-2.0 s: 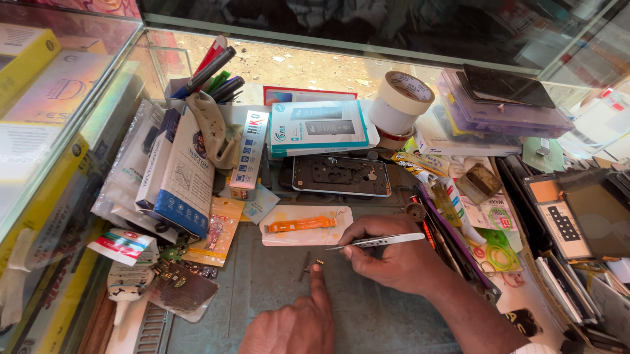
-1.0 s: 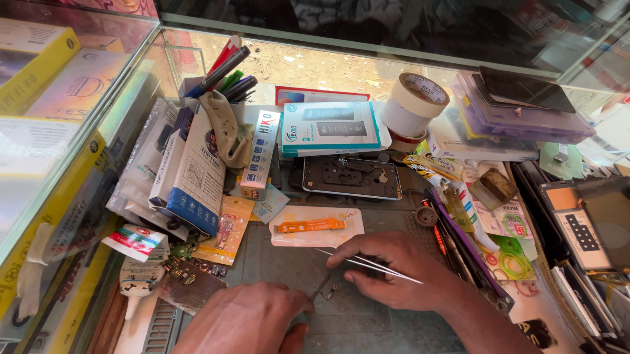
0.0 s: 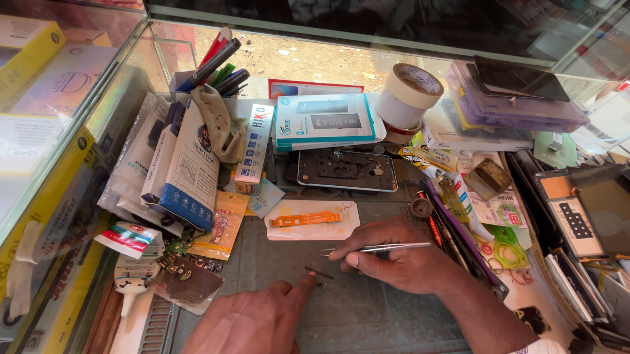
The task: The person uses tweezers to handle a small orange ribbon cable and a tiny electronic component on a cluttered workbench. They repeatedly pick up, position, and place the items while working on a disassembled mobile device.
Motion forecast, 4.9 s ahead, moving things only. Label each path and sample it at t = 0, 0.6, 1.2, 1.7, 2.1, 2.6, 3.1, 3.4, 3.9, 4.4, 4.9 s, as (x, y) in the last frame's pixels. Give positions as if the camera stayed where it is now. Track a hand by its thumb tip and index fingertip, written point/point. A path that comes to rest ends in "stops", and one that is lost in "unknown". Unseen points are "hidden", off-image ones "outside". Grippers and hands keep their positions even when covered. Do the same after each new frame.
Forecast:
silver metal tweezers: (378, 249) (387, 243) (387, 250) (385, 251) (379, 246) (375, 254) (368, 250) (366, 252) (364, 249) (374, 244) (374, 249)
left hand: (282, 339)/(302, 275) (307, 325)/(309, 271) (322, 328)/(317, 277) (315, 329)/(315, 275) (309, 334)/(315, 273) stops
right hand: (351, 259)/(337, 254) (356, 267)/(357, 262) (361, 274)/(357, 267) (359, 274)/(355, 268) (352, 270)/(349, 262) (351, 273)/(349, 266) (343, 269)/(339, 261) (339, 271)/(336, 262) (339, 267)/(337, 261) (345, 267)/(345, 262) (344, 271)/(346, 266)

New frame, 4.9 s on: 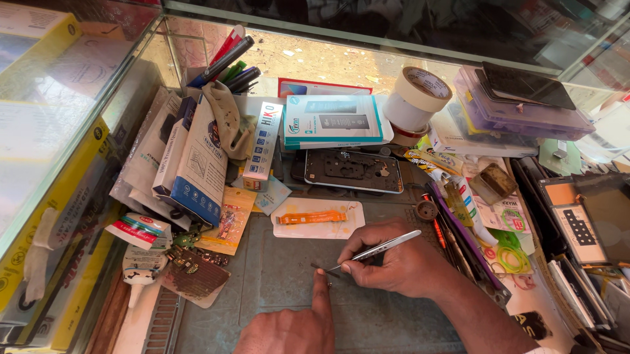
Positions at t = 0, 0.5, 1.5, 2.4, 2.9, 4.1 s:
silver metal tweezers: (377, 250) (382, 242) (383, 245) (377, 248) (372, 250) (390, 252)
left hand: (309, 333)/(314, 274) (309, 335)/(312, 274) (306, 332)/(313, 274) (311, 333)/(314, 276) (316, 330)/(316, 274) (322, 281)/(303, 270)
right hand: (347, 270)/(348, 266) (356, 267)/(354, 263) (355, 272)/(353, 267) (348, 270)/(346, 262) (344, 268)/(341, 260) (360, 278)/(360, 270)

